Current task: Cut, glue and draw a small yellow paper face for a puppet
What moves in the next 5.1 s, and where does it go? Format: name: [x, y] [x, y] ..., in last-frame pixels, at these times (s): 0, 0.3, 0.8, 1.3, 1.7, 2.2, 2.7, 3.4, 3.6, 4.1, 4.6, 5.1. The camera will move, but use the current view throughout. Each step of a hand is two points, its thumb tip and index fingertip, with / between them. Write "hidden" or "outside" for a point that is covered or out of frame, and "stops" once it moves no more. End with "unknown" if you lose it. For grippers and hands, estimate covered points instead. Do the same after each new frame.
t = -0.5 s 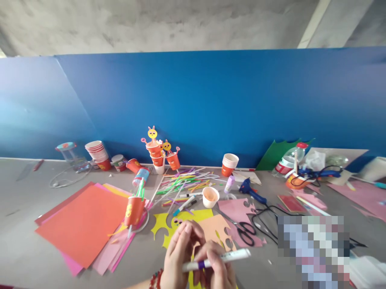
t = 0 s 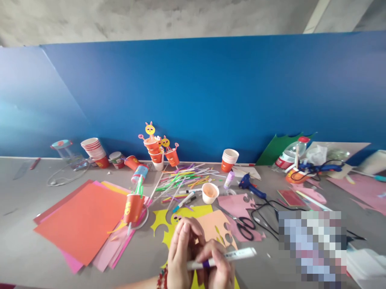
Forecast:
white marker with purple band: [222, 258] [215, 245] [212, 231] [187, 214] [172, 204] [172, 204] [172, 204] [172, 204] [172, 204] [172, 204] hidden hidden
black-handled scissors: [239, 223] [239, 223] [239, 223] [239, 223] [238, 221] [240, 221] [250, 225] [250, 225] [251, 225] [252, 225] [257, 249] [217, 264]
peach paper sheet with cutouts: [216, 227] [216, 227] [216, 227] [216, 227] [216, 227] [216, 227] [216, 227] [216, 227] [216, 227] [215, 226] [215, 194] [204, 184]
yellow paper sheet with cutouts: [188, 239] [188, 239] [188, 239] [188, 239] [188, 239] [188, 239] [188, 239] [188, 239] [188, 239] [202, 252] [198, 253] [198, 253]
left hand: [187, 226]/[198, 240] [190, 216]/[199, 230] [193, 233]/[196, 223] [179, 192]/[180, 193] [185, 230]/[183, 226] [179, 229]/[181, 227] [179, 231]/[182, 227] [182, 233]/[183, 225] [182, 233]/[183, 226] [181, 236]/[187, 224] [191, 226]/[190, 224] [183, 224]/[186, 222]
right hand: [213, 246]/[199, 266] [211, 233]/[197, 253] [201, 225]/[194, 221] [240, 226]/[239, 226] [244, 229]/[243, 224] [249, 228]/[246, 226] [261, 236]/[258, 232] [260, 238]/[257, 232] [259, 237]/[257, 230] [262, 240]/[259, 232] [260, 269]/[252, 270] [220, 281]/[227, 288]

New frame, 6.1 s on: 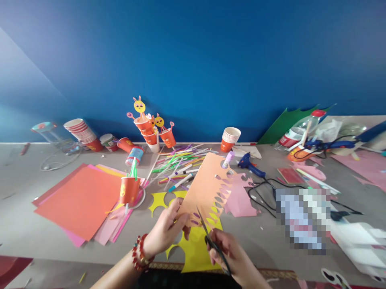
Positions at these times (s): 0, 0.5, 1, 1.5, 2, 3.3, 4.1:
peach paper sheet with cutouts: [207, 189] [206, 188] [207, 190] [210, 192] [215, 194] [219, 195] [220, 199]
left hand: [191, 212]/[191, 213] [188, 211]/[190, 212] [189, 212]/[190, 212] [188, 212]/[187, 214] [188, 213]/[185, 209] [188, 208]/[185, 204] [186, 206]/[182, 219]

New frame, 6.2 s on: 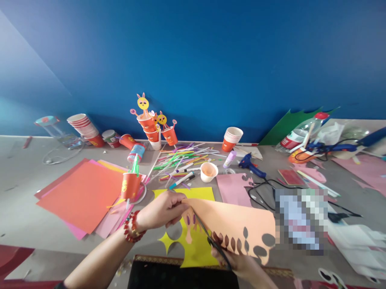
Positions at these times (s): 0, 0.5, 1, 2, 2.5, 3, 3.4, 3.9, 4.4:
peach paper sheet with cutouts: [232, 226] [232, 226] [232, 224] [215, 203] [215, 203] [217, 203] [216, 204] [217, 204] [216, 199]
right hand: [218, 247]/[206, 240] [217, 249]/[206, 241] [212, 247]/[203, 246] [205, 257]/[218, 256] [206, 258]/[219, 255] [206, 258]/[219, 254] [205, 256]/[218, 254] [206, 255]/[219, 253] [208, 254]/[214, 252]

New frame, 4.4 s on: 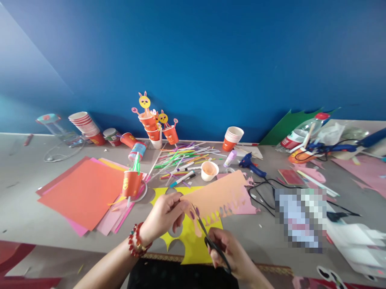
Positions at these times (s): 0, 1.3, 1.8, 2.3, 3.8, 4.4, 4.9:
peach paper sheet with cutouts: [217, 197] [219, 194] [218, 193] [212, 194] [212, 190] [212, 193] [215, 190]
left hand: [187, 201]/[179, 213] [189, 201]/[183, 215] [189, 202]/[182, 216] [189, 204]/[185, 217] [191, 207]/[187, 222] [192, 205]/[197, 217] [192, 203]/[200, 207]
right hand: [209, 251]/[215, 249] [212, 250]/[213, 250] [211, 251]/[212, 251] [210, 249]/[212, 249] [206, 247]/[204, 246] [196, 241]/[203, 245] [196, 238]/[207, 244]

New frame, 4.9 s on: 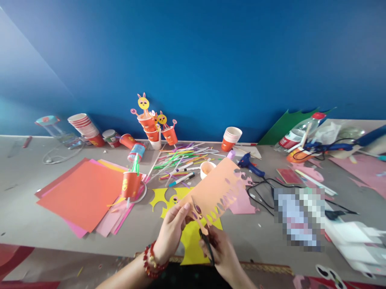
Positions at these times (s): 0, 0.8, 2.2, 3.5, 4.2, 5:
peach paper sheet with cutouts: [214, 190] [216, 193] [205, 196] [211, 196] [217, 201] [216, 201]
left hand: [191, 203]/[199, 207] [186, 201]/[189, 211] [188, 202]/[192, 212] [191, 200]/[193, 212] [192, 204]/[196, 218] [193, 203]/[196, 219]
right hand: [196, 238]/[206, 244] [203, 244]/[210, 250] [206, 251]/[210, 253] [205, 246]/[213, 252] [206, 247]/[211, 253] [207, 248]/[216, 253]

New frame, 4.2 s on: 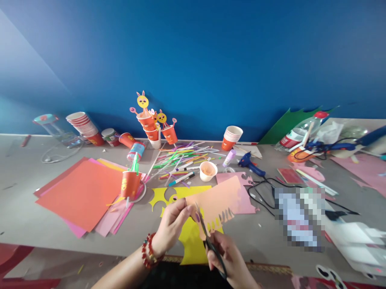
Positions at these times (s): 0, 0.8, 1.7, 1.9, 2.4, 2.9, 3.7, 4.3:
black-handled scissors: [206, 237] [207, 235] [208, 234] [208, 234] [208, 234] [209, 232] [214, 241] [233, 246]
peach paper sheet with cutouts: [217, 201] [216, 202] [218, 208] [218, 208] [222, 215] [223, 214] [216, 210] [232, 196]
left hand: [192, 205]/[196, 219] [193, 203]/[195, 220] [194, 201]/[191, 220] [194, 202]/[191, 221] [194, 202]/[193, 219] [196, 208]/[194, 217] [205, 222]/[202, 222] [214, 225]/[216, 224]
right hand: [206, 248]/[211, 253] [206, 248]/[216, 254] [208, 249]/[217, 252] [205, 249]/[218, 252] [205, 248]/[218, 253] [205, 244]/[221, 250] [216, 254]/[216, 255] [237, 276]/[223, 268]

